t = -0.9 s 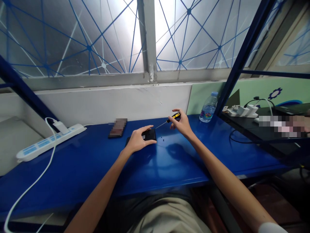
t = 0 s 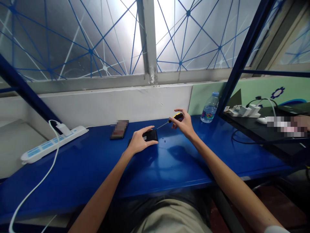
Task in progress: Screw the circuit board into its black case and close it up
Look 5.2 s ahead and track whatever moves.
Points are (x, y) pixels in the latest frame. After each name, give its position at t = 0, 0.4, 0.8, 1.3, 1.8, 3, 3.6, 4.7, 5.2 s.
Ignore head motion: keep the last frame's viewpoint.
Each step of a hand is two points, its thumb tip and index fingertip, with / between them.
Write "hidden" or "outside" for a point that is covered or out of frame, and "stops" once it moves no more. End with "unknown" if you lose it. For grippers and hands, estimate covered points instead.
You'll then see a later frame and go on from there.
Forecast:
right hand: (169, 118)/(174, 112) (170, 117)/(175, 111) (171, 116)/(175, 111) (172, 115)/(175, 110) (171, 115)/(175, 110) (172, 117)/(176, 110) (172, 117)/(176, 109) (175, 115)/(175, 111) (173, 114)/(175, 112)

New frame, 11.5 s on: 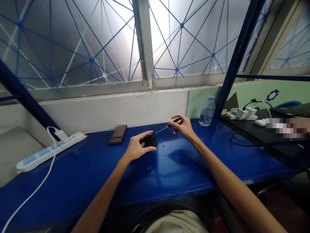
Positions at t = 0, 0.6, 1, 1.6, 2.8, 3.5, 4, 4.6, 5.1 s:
black case: (148, 141) (144, 146) (143, 148) (142, 150) (138, 150) (137, 146) (138, 147) stops
black and yellow screwdriver: (173, 124) (170, 132) (170, 134) (169, 138) (167, 135) (167, 131) (166, 128) (171, 128) (170, 130)
left hand: (156, 148)/(153, 132) (155, 151)/(153, 135) (155, 153)/(153, 136) (156, 155)/(155, 138) (153, 155)/(153, 137) (151, 150)/(151, 130) (151, 150)/(152, 133) (155, 150)/(152, 136) (156, 152)/(154, 137)
right hand: (169, 122)/(173, 119) (169, 136)/(172, 133) (168, 136)/(172, 133) (167, 133)/(172, 140) (165, 134)/(170, 136) (165, 129)/(170, 130) (165, 123)/(168, 127) (167, 123)/(172, 128) (168, 123)/(172, 129)

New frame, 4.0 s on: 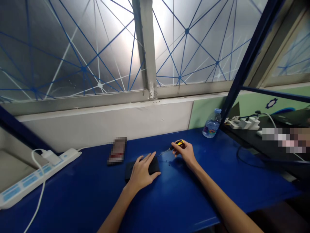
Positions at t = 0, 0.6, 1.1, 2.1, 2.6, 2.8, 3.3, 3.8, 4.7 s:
black and yellow screwdriver: (174, 147) (180, 149) (179, 151) (178, 151) (179, 151) (181, 149) (180, 149) (180, 150) (179, 152)
left hand: (158, 171)/(157, 152) (162, 172)/(158, 155) (164, 175)/(160, 156) (165, 175)/(160, 157) (165, 174)/(161, 157) (167, 170)/(164, 158) (165, 167)/(164, 163) (165, 165)/(164, 165) (167, 165)/(166, 165)
right hand: (173, 143)/(175, 145) (176, 144)/(181, 148) (177, 144)/(181, 149) (175, 145)/(180, 150) (178, 143)/(182, 149) (181, 140)/(184, 147) (181, 139)/(184, 147) (180, 140)/(183, 148) (179, 145)/(179, 146)

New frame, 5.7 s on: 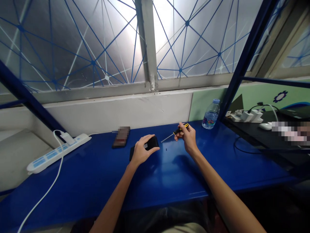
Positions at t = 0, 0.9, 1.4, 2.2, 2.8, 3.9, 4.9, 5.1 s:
right hand: (179, 123)/(180, 128) (175, 126)/(178, 126) (176, 126)/(178, 126) (173, 129)/(178, 127) (176, 128)/(178, 124) (173, 129)/(177, 123) (171, 131)/(176, 125) (171, 130)/(176, 126)

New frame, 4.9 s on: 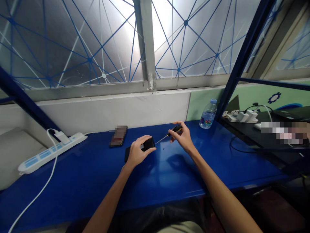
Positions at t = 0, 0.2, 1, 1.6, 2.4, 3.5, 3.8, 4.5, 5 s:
left hand: (155, 147)/(152, 138) (155, 147)/(152, 138) (154, 147)/(151, 138) (155, 147)/(151, 138) (158, 155)/(156, 145) (150, 154)/(148, 141) (148, 154)/(149, 142) (146, 152)/(147, 141) (148, 147)/(140, 137)

